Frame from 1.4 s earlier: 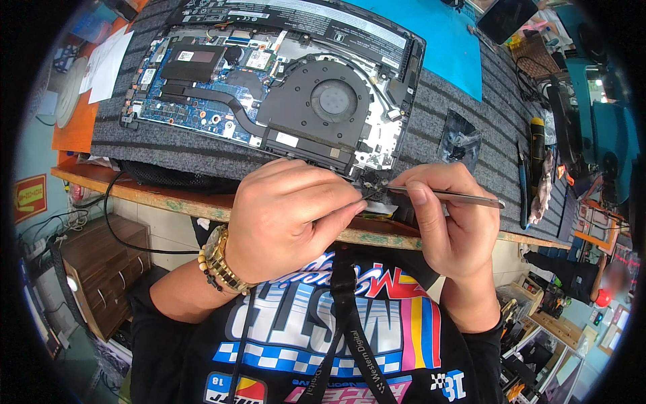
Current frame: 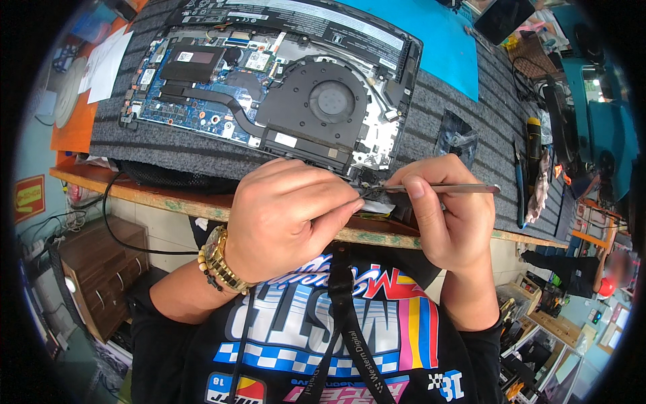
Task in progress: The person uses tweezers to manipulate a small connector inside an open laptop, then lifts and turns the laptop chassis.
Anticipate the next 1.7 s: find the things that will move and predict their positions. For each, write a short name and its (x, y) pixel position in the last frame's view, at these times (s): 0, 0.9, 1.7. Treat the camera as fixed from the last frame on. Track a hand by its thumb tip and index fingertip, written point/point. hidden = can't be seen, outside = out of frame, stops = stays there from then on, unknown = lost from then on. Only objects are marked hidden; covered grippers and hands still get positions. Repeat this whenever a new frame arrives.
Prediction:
metal tweezers: (444, 189) (446, 207) (454, 196)
right hand: (403, 180)/(403, 186) (405, 194)/(409, 194) (419, 182)/(413, 183)

